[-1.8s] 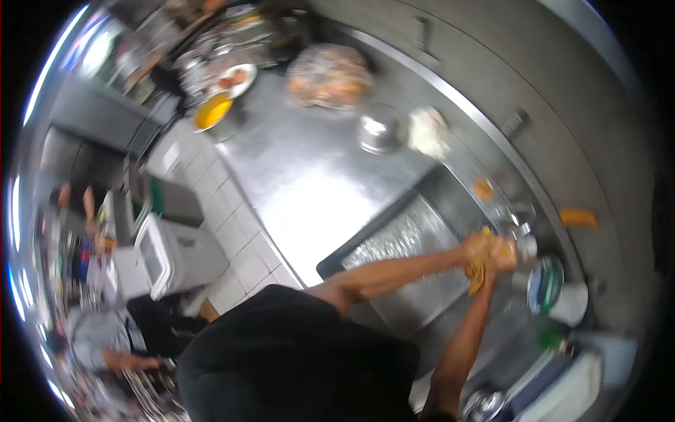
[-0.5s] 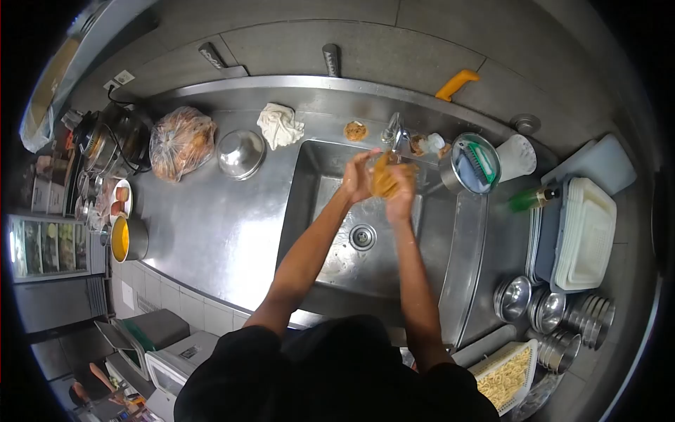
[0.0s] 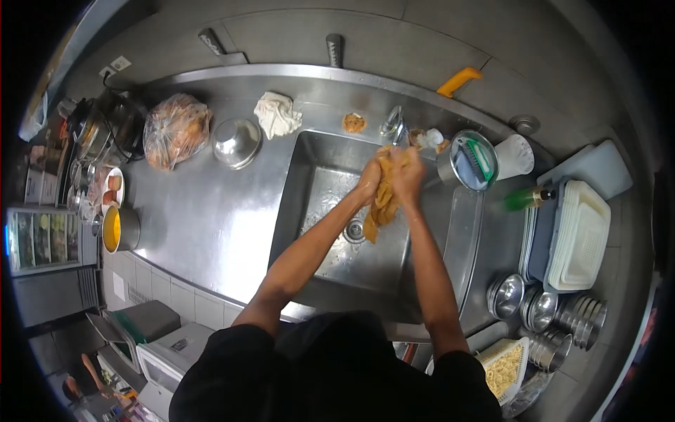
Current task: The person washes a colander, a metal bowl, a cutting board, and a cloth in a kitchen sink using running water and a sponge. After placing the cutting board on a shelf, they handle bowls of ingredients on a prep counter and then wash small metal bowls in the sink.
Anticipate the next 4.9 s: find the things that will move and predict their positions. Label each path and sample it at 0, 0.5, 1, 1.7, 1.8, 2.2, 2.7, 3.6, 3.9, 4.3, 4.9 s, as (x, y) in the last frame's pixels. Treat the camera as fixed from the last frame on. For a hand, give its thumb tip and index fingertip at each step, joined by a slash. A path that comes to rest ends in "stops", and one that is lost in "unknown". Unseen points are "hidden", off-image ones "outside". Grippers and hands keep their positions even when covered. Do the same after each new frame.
yellow-orange cloth: (384, 195) (385, 173) (383, 169) (404, 188) (383, 175) (380, 167) (386, 176) (377, 226) (376, 237) (361, 242) (184, 304)
left hand: (385, 148)/(396, 151) (370, 158)/(365, 160) (381, 185)/(368, 144) (408, 197)/(414, 177) (397, 179)/(395, 161) (365, 142)/(380, 144) (399, 154)/(397, 148) (398, 206)/(392, 207) (381, 239)/(377, 237) (365, 244)/(357, 237) (176, 312)/(177, 305)
right hand: (398, 146)/(402, 155) (398, 166)/(407, 166) (391, 161)/(405, 153) (371, 189)/(386, 174) (374, 175)/(388, 165) (385, 171)/(400, 154) (384, 174)/(372, 177) (384, 228)/(358, 220) (355, 256)/(358, 257) (347, 257)/(352, 244) (182, 295)/(184, 280)

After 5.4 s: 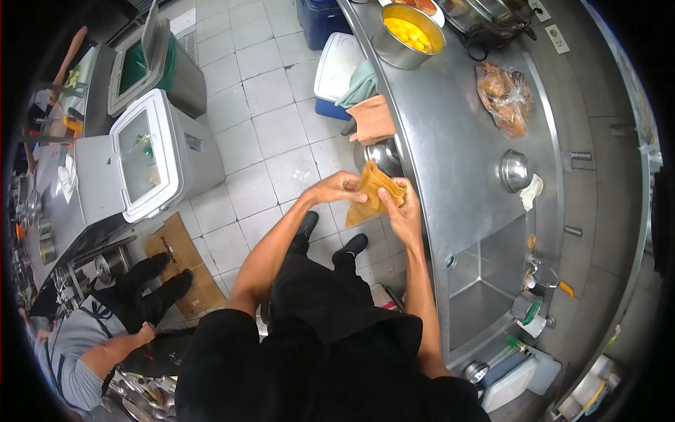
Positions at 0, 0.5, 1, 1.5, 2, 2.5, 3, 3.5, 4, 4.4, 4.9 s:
yellow-orange cloth: (372, 193) (382, 198) (399, 191) (386, 186) (378, 188) (383, 198) (378, 186) (380, 191) (381, 196) (397, 176) (396, 199)
left hand: (367, 199)/(372, 178) (386, 226)/(388, 200) (384, 185)/(393, 203) (378, 193)/(385, 203) (380, 194)/(381, 198) (382, 180)/(384, 188) (374, 164)/(361, 155) (405, 151)/(404, 150) (406, 160)/(403, 148) (394, 170)/(391, 167) (396, 153)/(394, 150)
right hand: (382, 188)/(388, 184) (385, 203)/(390, 201) (388, 205)/(397, 194) (384, 203)/(391, 197) (383, 202)/(389, 200) (396, 209)/(398, 207) (414, 221)/(414, 223) (417, 228)/(424, 230) (426, 226)/(433, 230) (409, 231)/(419, 234) (408, 226)/(412, 225)

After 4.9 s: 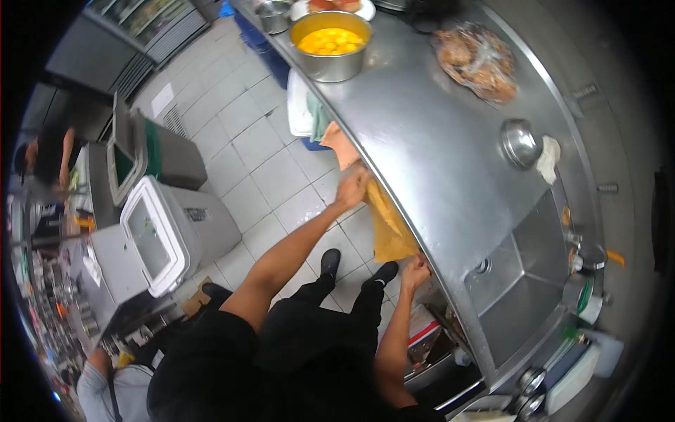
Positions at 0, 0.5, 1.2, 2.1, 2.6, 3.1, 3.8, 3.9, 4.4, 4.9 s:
left hand: (371, 175)/(370, 171) (348, 158)/(341, 152) (499, 189)/(499, 171) stops
right hand: (414, 249)/(419, 245) (400, 272)/(410, 268) (498, 290)/(499, 291) (477, 274)/(476, 269) (473, 288)/(469, 292) (474, 289)/(469, 292) (489, 279)/(489, 279) (497, 292)/(499, 295) (491, 264)/(495, 258) (490, 273)/(493, 268)

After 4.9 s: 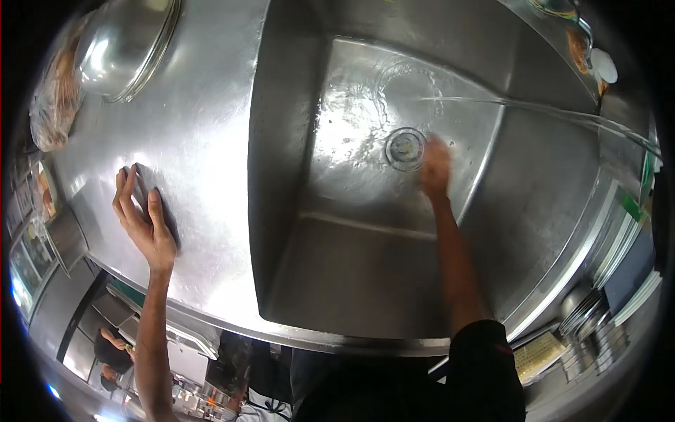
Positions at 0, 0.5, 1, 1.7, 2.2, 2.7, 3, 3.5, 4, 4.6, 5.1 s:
left hand: (151, 190)/(133, 166) (149, 189)/(132, 167) (147, 188)/(133, 168) (149, 190)/(131, 170) (150, 191)/(132, 170) (150, 191)/(132, 172) (150, 190)/(132, 170) (149, 190)/(132, 170) (152, 197)/(132, 182) (214, 357)/(203, 354) (185, 355)/(178, 354)
right hand: (429, 156)/(431, 142) (338, 152)/(325, 139) (405, 147)/(401, 140) (403, 149)/(406, 146) (400, 139)/(400, 144) (397, 144)/(400, 142) (398, 147)/(399, 143) (403, 150)/(404, 144) (445, 158)/(431, 153) (133, 396)/(126, 388) (187, 309)/(182, 292)

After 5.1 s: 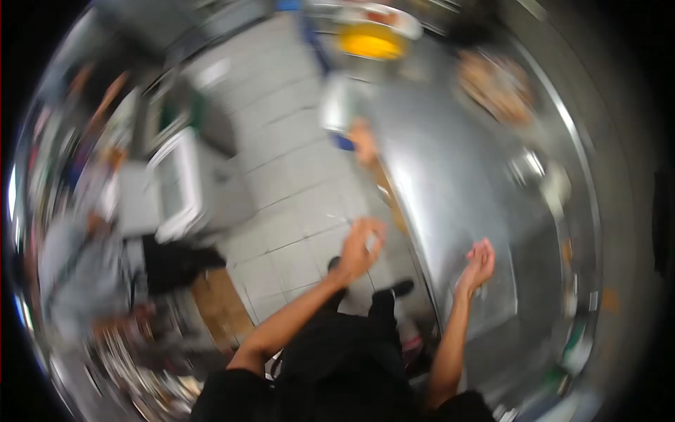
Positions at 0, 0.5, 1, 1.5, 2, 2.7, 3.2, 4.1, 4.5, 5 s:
left hand: (382, 236)/(383, 228) (509, 223)/(512, 212) (504, 221)/(508, 211) (504, 221)/(508, 211) (503, 221)/(506, 211) (502, 221)/(506, 212) (504, 220)/(510, 211) (503, 220)/(506, 210) (491, 220)/(496, 213) (289, 137)/(287, 128)
right hand: (476, 240)/(479, 234) (477, 295)/(477, 295) (471, 284)/(470, 287) (475, 286)/(474, 286) (495, 298)/(498, 307) (484, 303)/(492, 302) (515, 287)/(514, 285) (490, 289)/(486, 287) (463, 304)/(462, 305) (441, 187)/(468, 182)

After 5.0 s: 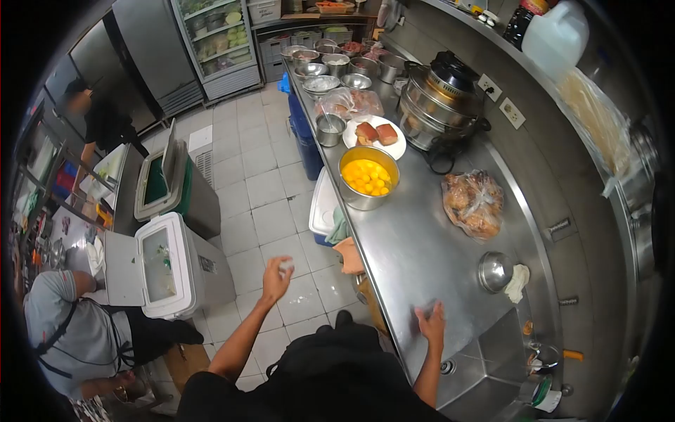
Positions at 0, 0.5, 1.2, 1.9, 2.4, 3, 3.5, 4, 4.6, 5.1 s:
steel bowl with white floury residue: (321, 83) (321, 83) (314, 91) (305, 92) (316, 91) (316, 91) (316, 91) (316, 91) (316, 91) hidden
steel bowl of reddish-brown sliced meat: (353, 49) (353, 49) (353, 49) (353, 49) (353, 49) (353, 49) (353, 49) (351, 49) (349, 23) (280, 28)
left hand: (292, 266)/(290, 256) (300, 107)/(295, 105) (300, 93)/(299, 92) (292, 96)/(289, 92) (285, 96)/(280, 101) (216, 144)/(214, 150) (223, 126)/(222, 131) (229, 113)/(229, 118) (228, 109)/(228, 113) (232, 39)/(230, 37)
right hand: (420, 308)/(441, 299) (406, 301)/(426, 299) (418, 153)/(427, 157) (303, 81)/(307, 80) (304, 92)/(306, 91) (315, 36)/(318, 35) (352, 50)/(356, 55) (354, 53)/(355, 56) (355, 27)/(357, 27) (289, 28)/(290, 26)

